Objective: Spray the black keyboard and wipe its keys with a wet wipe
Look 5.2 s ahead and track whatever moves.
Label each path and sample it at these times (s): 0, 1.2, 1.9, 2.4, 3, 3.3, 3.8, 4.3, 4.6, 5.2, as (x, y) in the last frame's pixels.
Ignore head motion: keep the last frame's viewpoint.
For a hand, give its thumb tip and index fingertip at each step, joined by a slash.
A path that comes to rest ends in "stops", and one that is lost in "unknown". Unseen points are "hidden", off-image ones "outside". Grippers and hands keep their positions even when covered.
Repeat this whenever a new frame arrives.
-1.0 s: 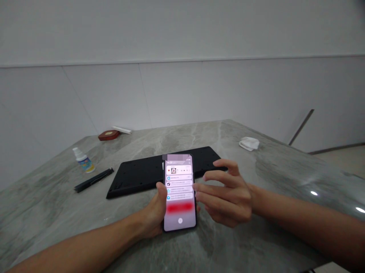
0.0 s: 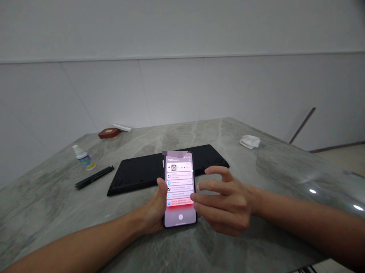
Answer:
left hand: (160, 178)/(194, 179) (161, 177)/(195, 184) (160, 176)/(196, 185) (162, 177)/(194, 179) (162, 177)/(195, 180) (162, 177)/(195, 180) (161, 177)/(194, 185) (159, 178)/(196, 191) (161, 181)/(200, 196) (162, 179)/(197, 184)
right hand: (210, 215)/(200, 209) (206, 221)/(197, 215) (206, 230)/(197, 223) (209, 207)/(199, 202) (208, 206)/(198, 202) (207, 206)/(197, 202) (207, 205)/(197, 200) (202, 190)/(192, 182) (190, 186)/(182, 161) (202, 199)/(191, 192)

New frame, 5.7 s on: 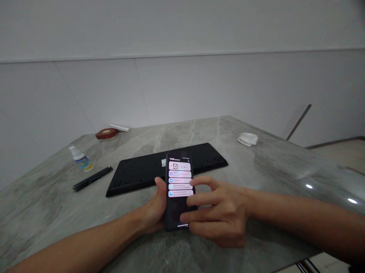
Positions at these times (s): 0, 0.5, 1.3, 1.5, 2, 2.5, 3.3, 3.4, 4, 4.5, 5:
left hand: (159, 176)/(198, 185) (160, 177)/(197, 183) (158, 178)/(196, 185) (158, 178)/(195, 185) (157, 177)/(195, 183) (157, 175)/(196, 190) (158, 178)/(194, 185) (159, 179)/(194, 185) (159, 180)/(196, 193) stops
right hand: (208, 235)/(195, 229) (208, 230)/(195, 223) (207, 228)/(197, 221) (208, 227)/(199, 219) (208, 227)/(198, 219) (207, 245)/(199, 240) (197, 183)/(186, 169) (196, 185)/(185, 168) (203, 174)/(195, 164) stops

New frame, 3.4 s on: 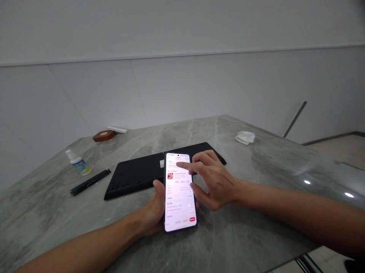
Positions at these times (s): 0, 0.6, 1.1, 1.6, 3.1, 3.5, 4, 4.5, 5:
left hand: (157, 180)/(193, 185) (157, 181)/(195, 193) (157, 181)/(195, 192) (157, 182)/(195, 192) (157, 181)/(195, 192) (157, 179)/(194, 192) (157, 179)/(194, 191) stops
right hand: (194, 185)/(183, 168) (202, 174)/(193, 164) (202, 175)/(194, 165) (201, 175)/(194, 165) (202, 177)/(192, 167) (202, 177)/(192, 167) (201, 178)/(190, 167) (201, 180)/(192, 172) (197, 188)/(188, 180)

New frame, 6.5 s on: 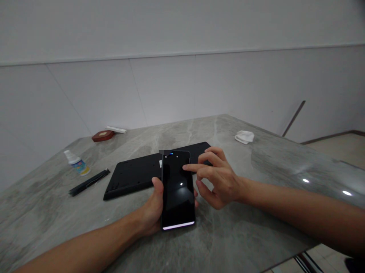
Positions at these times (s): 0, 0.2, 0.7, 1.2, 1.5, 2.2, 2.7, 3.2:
left hand: (154, 176)/(194, 191) (154, 176)/(193, 188) (153, 174)/(193, 183) (154, 172)/(192, 182) (154, 172)/(193, 181) (153, 173)/(191, 182) stops
right hand: (200, 181)/(197, 181) (200, 182)/(197, 180) (206, 226)/(207, 224) (202, 227)/(202, 222) (203, 224)/(202, 224) (203, 200)/(203, 203) (198, 206)/(195, 205) (198, 202)/(194, 202)

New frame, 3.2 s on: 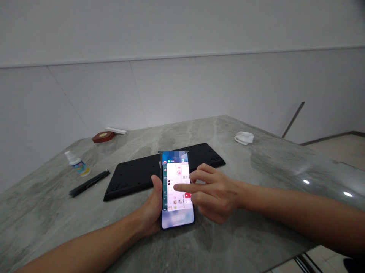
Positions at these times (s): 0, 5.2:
black keyboard: (159, 170) (168, 185)
left hand: (154, 174)/(190, 181) (104, 231)/(108, 195)
right hand: (198, 203)/(194, 203) (193, 177)/(196, 157)

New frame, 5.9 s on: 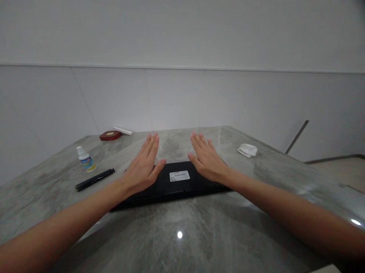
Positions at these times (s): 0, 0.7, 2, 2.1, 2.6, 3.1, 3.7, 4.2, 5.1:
black keyboard: (173, 182) (175, 178) (172, 171) (172, 165) (170, 159) (168, 165) (168, 160) (168, 161) (169, 183)
left hand: (165, 162)/(160, 140) (174, 180)/(173, 165) (125, 174)/(122, 171) (121, 167)/(118, 161) (118, 170)/(112, 163) (121, 175)/(125, 169) unknown
right hand: (188, 157)/(190, 140) (177, 176)/(175, 163) (218, 154)/(219, 161) (221, 148)/(221, 154) (224, 150)/(222, 148) (218, 163)/(218, 154) (221, 162)/(219, 158) (218, 162)/(216, 152) (216, 159)/(216, 155)

